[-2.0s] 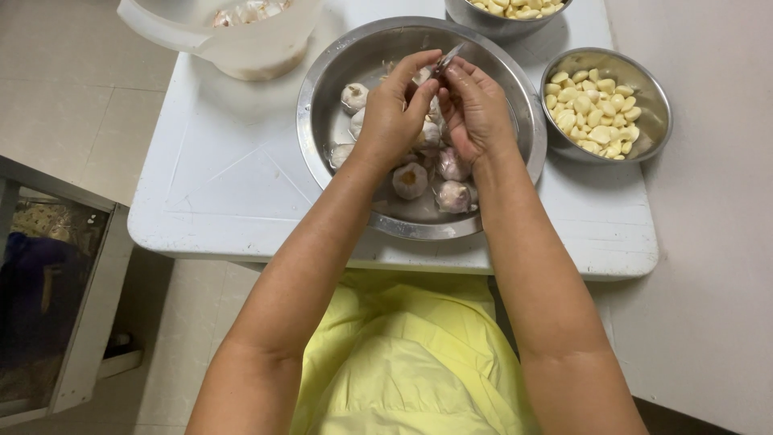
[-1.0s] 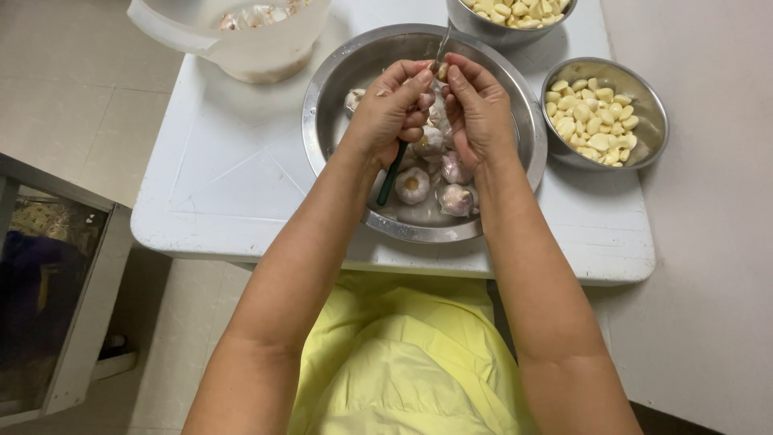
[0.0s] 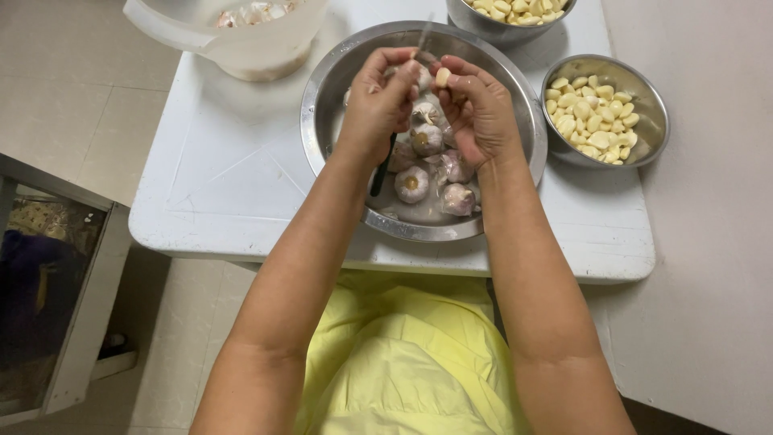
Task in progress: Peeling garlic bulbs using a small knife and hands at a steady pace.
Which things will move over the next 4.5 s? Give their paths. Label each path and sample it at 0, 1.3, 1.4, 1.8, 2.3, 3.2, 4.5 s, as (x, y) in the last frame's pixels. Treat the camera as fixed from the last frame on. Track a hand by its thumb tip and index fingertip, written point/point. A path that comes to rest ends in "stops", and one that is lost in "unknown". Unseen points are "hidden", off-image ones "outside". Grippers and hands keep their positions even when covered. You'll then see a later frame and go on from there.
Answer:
small green-handled knife: (402, 111) (411, 127) stops
left hand: (418, 68)/(421, 61) (434, 80)/(444, 65) (438, 85)/(446, 61) (436, 88)/(449, 63) (439, 85)/(447, 57) (433, 89)/(449, 64) (433, 79)/(446, 60)

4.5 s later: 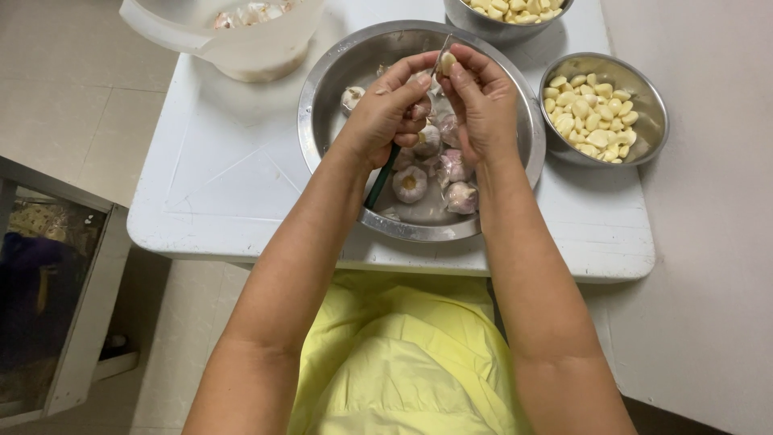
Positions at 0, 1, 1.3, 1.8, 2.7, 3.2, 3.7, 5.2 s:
small green-handled knife: (407, 124) (407, 125) (408, 126) (405, 123) (401, 120) (387, 110) (406, 129) (399, 126)
small handful of garlic cloves: (447, 64) (449, 68) (452, 68) (455, 68) (445, 65) (451, 67) (457, 68) (466, 54)
left hand: (429, 78)/(442, 59) (429, 81)/(443, 63) (435, 85)/(450, 65) (429, 81)/(446, 58) (422, 74)/(435, 53) (398, 54)/(401, 30) (437, 94)/(454, 57) (420, 82)/(432, 50)
right hand: (446, 68)/(453, 50) (453, 63)/(452, 52) (458, 60)/(450, 55) (463, 70)/(461, 46) (451, 74)/(449, 52) (456, 69)/(455, 44) (466, 58)/(460, 43) (463, 67)/(474, 41)

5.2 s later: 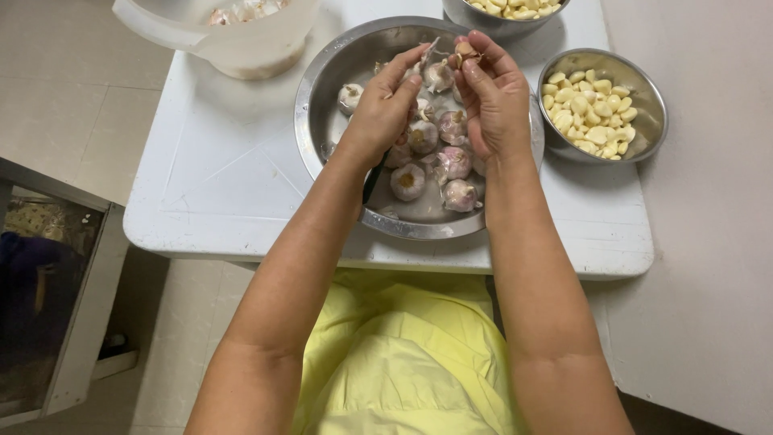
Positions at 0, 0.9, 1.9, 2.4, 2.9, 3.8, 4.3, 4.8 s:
small green-handled knife: (397, 123) (404, 122) (410, 124) (408, 122) (406, 121) (412, 129) stops
small handful of garlic cloves: (465, 51) (447, 62) (439, 66) (443, 67) (442, 82) (458, 69) stops
left hand: (418, 78)/(431, 46) (434, 89)/(433, 36) (433, 74)/(436, 78) (430, 69)/(430, 74) (428, 69)/(431, 71) (439, 82)/(449, 66) (444, 87)/(457, 59) (440, 84)/(454, 57)
right hand: (462, 64)/(473, 37) (457, 62)/(456, 46) (440, 71)/(443, 56) (454, 64)/(451, 49) (447, 76)/(445, 62) (458, 70)/(467, 41) (460, 64)/(459, 44) (462, 63)/(461, 44)

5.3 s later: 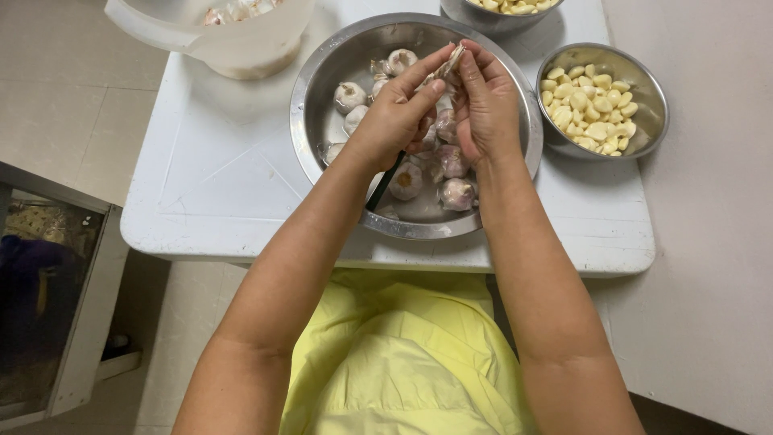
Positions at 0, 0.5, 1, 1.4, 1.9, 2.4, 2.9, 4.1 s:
left hand: (443, 84)/(451, 45) (434, 78)/(447, 48) (439, 87)/(452, 48) (432, 78)/(445, 47) (428, 77)/(441, 47) (430, 71)/(443, 45) (440, 84)/(452, 44) (435, 79)/(450, 50)

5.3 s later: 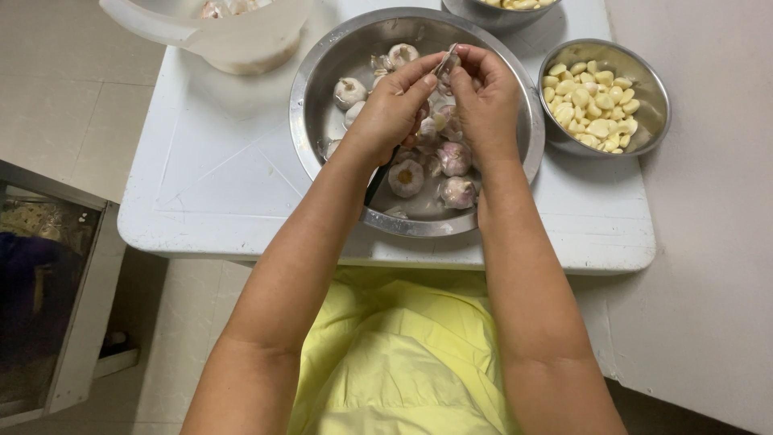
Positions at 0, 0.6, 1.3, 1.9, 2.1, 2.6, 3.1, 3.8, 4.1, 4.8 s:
small handful of garlic cloves: (452, 64) (459, 64) (450, 56) (458, 55) (458, 57) (455, 55) (450, 59) (456, 61) (462, 69) (476, 68)
left hand: (432, 78)/(445, 55) (432, 77)/(447, 54) (439, 79)/(451, 44) (443, 83)/(458, 43) (440, 84)/(458, 45) (434, 77)/(449, 46) (438, 79)/(451, 54) (435, 76)/(452, 56) (436, 76)/(452, 57) (420, 69)/(431, 46)
right hand: (454, 67)/(453, 50) (462, 68)/(455, 50) (455, 62)/(461, 44) (458, 63)/(467, 49) (456, 64)/(466, 50) (460, 58)/(465, 43) (447, 64)/(456, 44) (449, 66)/(453, 42) (465, 60)/(456, 46) (472, 75)/(481, 47)

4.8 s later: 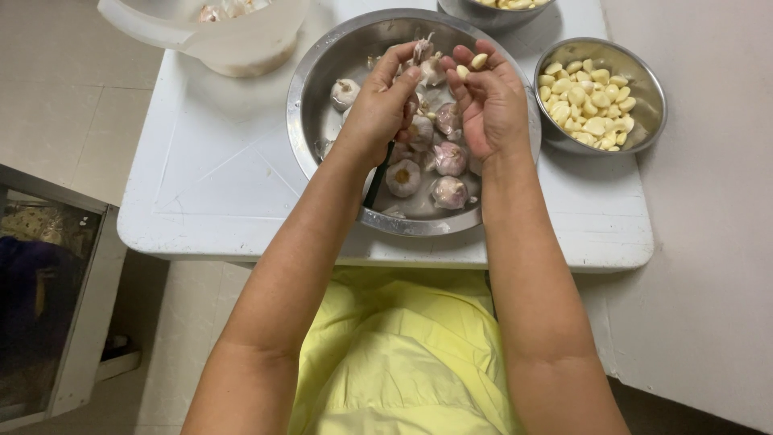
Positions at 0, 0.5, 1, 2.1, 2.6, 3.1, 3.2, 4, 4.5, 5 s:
small green-handled knife: (396, 126) (381, 115) (378, 109) (354, 83) (298, 58) (246, 34) (293, 48) (391, 102) (394, 107) (382, 108)
papery garlic skin: (423, 50) (381, 33) (370, 31) outside hidden hidden hidden hidden hidden hidden
partial garlic bulb with stem: hidden (408, 98) (408, 98) (408, 98) (408, 98) (408, 108) (417, 92) (418, 60) (416, 64) (399, 60)
left hand: (415, 69)/(426, 46) (383, 52)/(388, 32) (372, 49)/(376, 31) (325, 18)/(334, 0) unknown
right hand: (467, 73)/(476, 45) (604, 50)/(623, 17) (430, 115)/(425, 110) (609, 40)/(595, 15) (436, 90)/(428, 77) (418, 105)/(404, 97) (425, 89)/(413, 80) (417, 61)/(413, 45) (425, 71)/(424, 54) (441, 64)/(442, 46)

